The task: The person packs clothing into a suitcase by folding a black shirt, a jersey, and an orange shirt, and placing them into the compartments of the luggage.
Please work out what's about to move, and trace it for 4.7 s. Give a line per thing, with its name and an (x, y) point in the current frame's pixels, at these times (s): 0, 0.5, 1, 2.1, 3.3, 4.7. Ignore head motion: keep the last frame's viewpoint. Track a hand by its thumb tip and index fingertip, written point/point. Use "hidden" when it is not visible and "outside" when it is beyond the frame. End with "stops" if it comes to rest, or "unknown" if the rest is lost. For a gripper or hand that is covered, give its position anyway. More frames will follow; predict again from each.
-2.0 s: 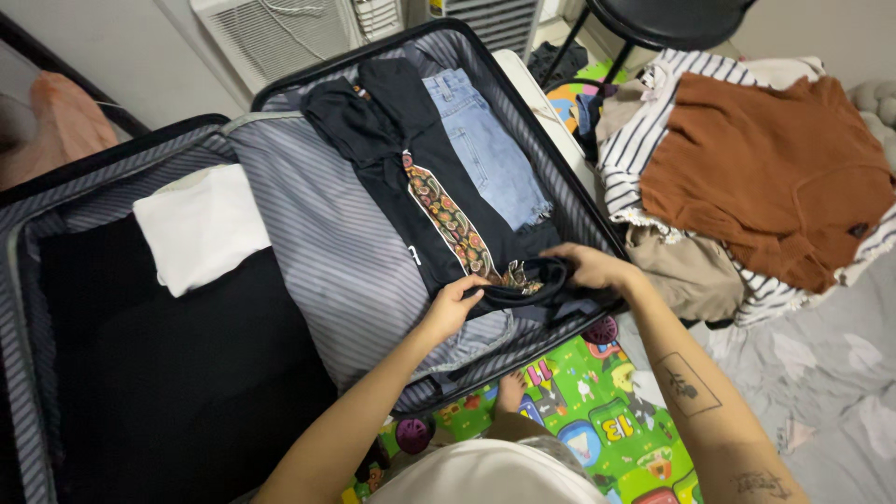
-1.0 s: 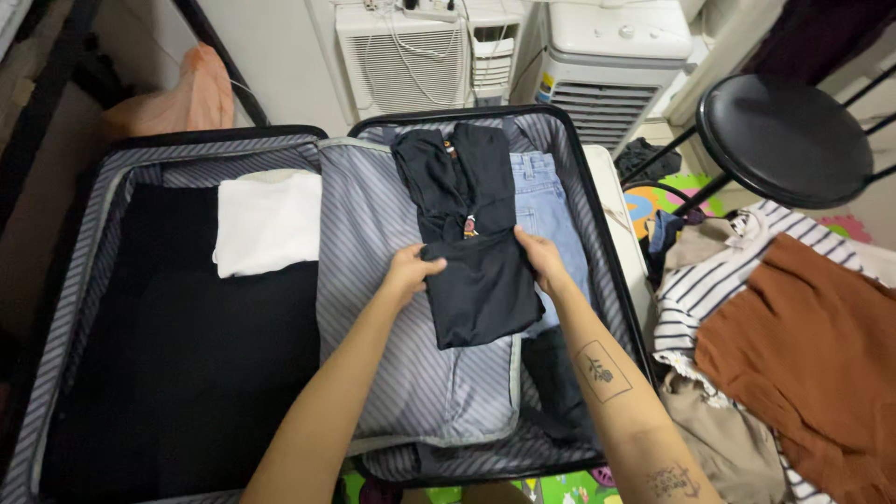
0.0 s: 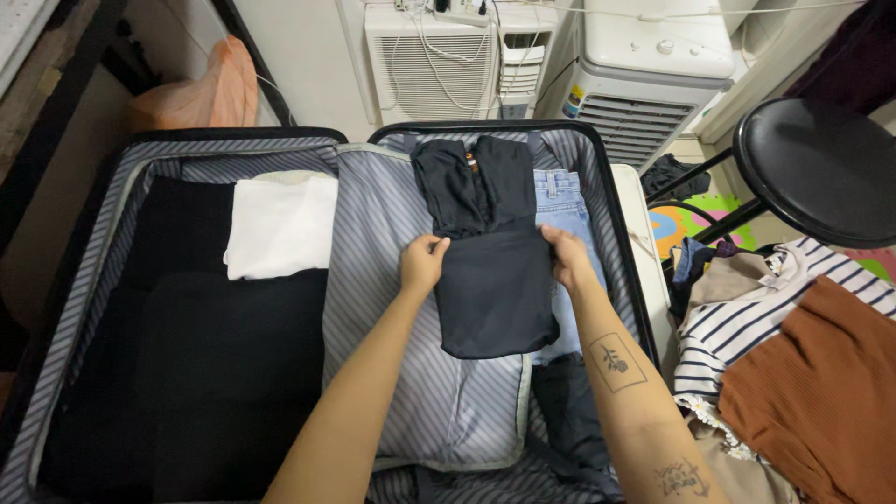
black jersey with white number 28: (484, 248) (485, 249) (493, 257) (494, 312) (492, 241) (496, 246)
left hand: (448, 240)/(438, 242) (461, 375)/(461, 340) (447, 357)/(450, 347) (447, 342)/(449, 334) (466, 231)/(447, 237) (476, 252)/(472, 246)
right hand: (544, 228)/(537, 227) (559, 319)/(556, 316) (572, 336)/(572, 325) (577, 373)/(548, 355) (540, 184)/(534, 190) (522, 235)/(525, 241)

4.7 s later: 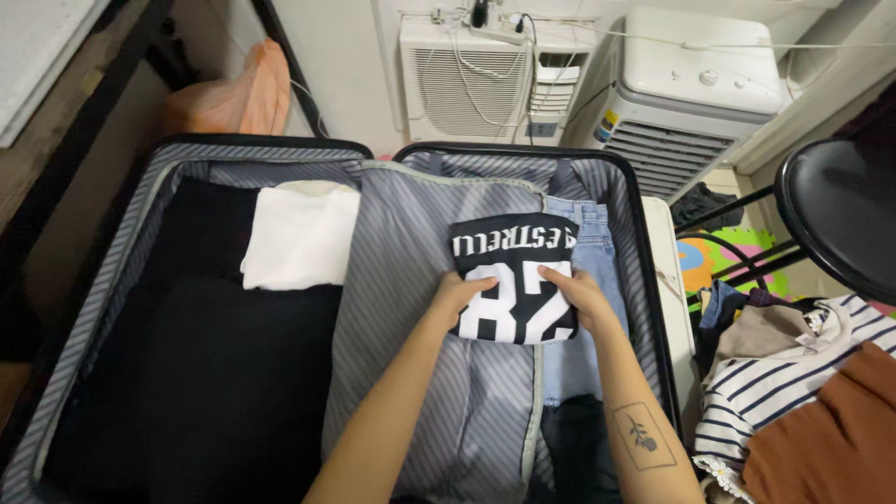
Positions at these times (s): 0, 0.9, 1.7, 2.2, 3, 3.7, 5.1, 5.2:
black jersey with white number 28: (515, 279) (385, 328) (193, 279) (210, 229) (209, 221) (199, 234) stops
left hand: (494, 282)/(489, 275) (326, 359)/(331, 298) (124, 289)/(133, 248) (157, 218)/(160, 193) (202, 221)/(164, 178) (233, 251)/(204, 221) (694, 438)/(703, 418) (726, 465)/(736, 446)
right hand: (543, 270)/(545, 273) (421, 309)/(409, 301) (204, 251)/(205, 252) (213, 191)/(226, 180) (204, 213)/(240, 180) (224, 214)/(251, 182) (809, 470)/(818, 452) outside/(864, 489)

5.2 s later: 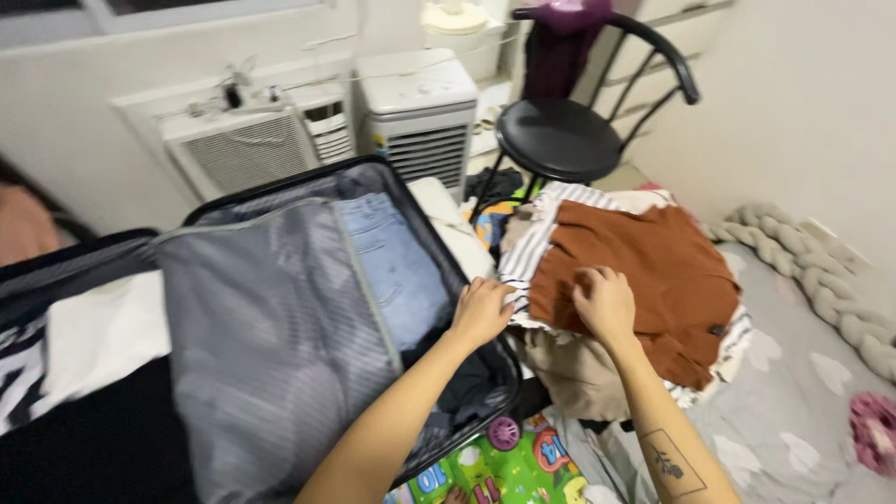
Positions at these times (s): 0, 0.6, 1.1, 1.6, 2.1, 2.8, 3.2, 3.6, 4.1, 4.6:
rust-orange shirt: (641, 284) (633, 271) (661, 274) (594, 295) (453, 262) (346, 330) (345, 344) (357, 328) (294, 284) (300, 286)
left hand: (512, 306)/(513, 292) (550, 295)/(532, 282) (620, 331)/(624, 322) (539, 255)/(538, 255) (408, 260)/(384, 218) (256, 331)/(236, 319) (316, 296)/(295, 285) (312, 297)/(317, 290) (210, 288)/(173, 267) (249, 357)/(233, 330)
right hand: (577, 287)/(580, 275) (638, 307)/(668, 293) (598, 276)/(601, 284) (581, 305)/(575, 297) (483, 274)/(471, 273) (402, 306)/(404, 290) (405, 310)/(410, 308) (429, 258)/(431, 261) (373, 217)/(377, 202) (390, 317)/(401, 323)

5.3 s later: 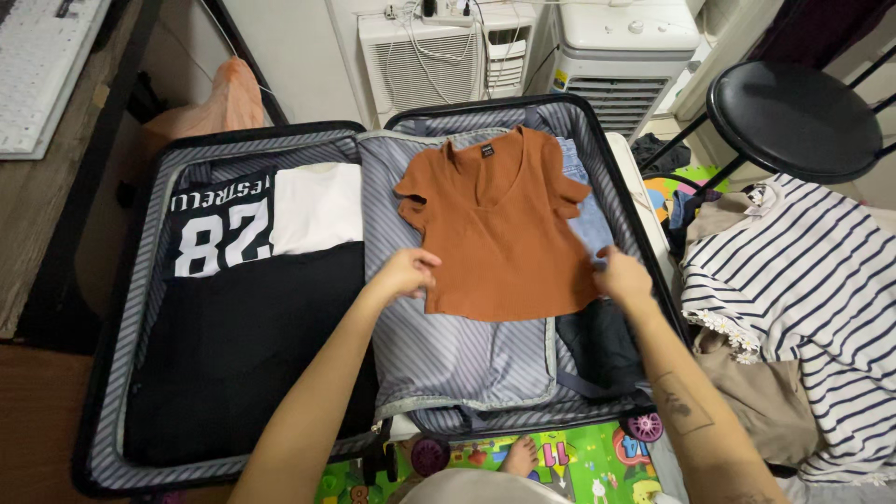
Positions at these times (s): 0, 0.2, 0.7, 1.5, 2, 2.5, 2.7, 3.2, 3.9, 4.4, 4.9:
rust-orange shirt: (497, 231) (497, 231) (503, 223) (493, 219) (514, 226) stops
left hand: (429, 281)/(434, 263) (420, 236)/(411, 222) (420, 186)/(389, 187) (368, 160)/(370, 154) (460, 156)/(461, 137) (459, 228)/(452, 204) (459, 224)/(454, 202) (501, 201)/(473, 183) (452, 193)/(450, 169) (475, 196)/(478, 184) (566, 196)/(575, 180)
right hand: (594, 269)/(603, 256) (556, 273)/(566, 258) (426, 274)/(453, 275) (455, 275)/(448, 250) (498, 279)/(489, 260) (499, 289)/(500, 274) (512, 284)/(515, 277) (500, 245)/(507, 233) (475, 240)/(462, 216) (543, 247)/(546, 228) (568, 274)/(580, 266)

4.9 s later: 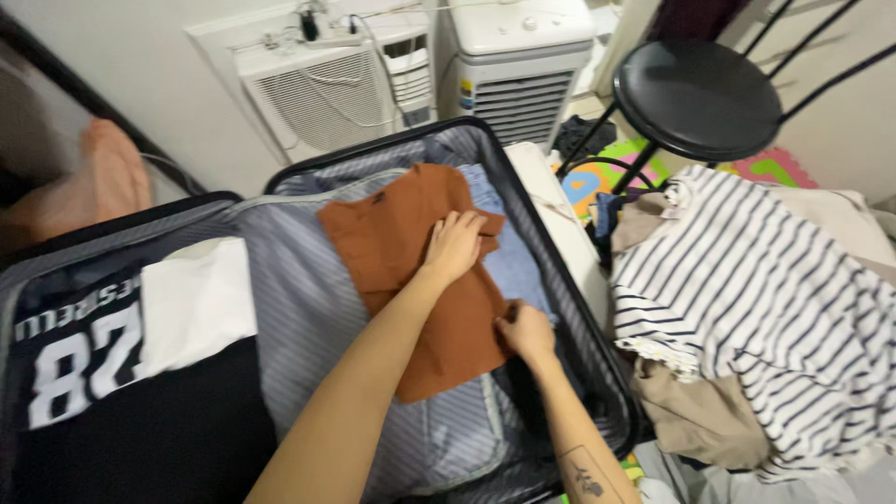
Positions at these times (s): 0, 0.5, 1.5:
rust-orange shirt: (423, 280) (422, 274) (400, 283)
left hand: (477, 239)/(483, 220) (476, 229)/(481, 220) (351, 253)/(358, 240)
right hand: (497, 321)/(509, 307) (502, 327)/(508, 308) (440, 372)/(442, 344)

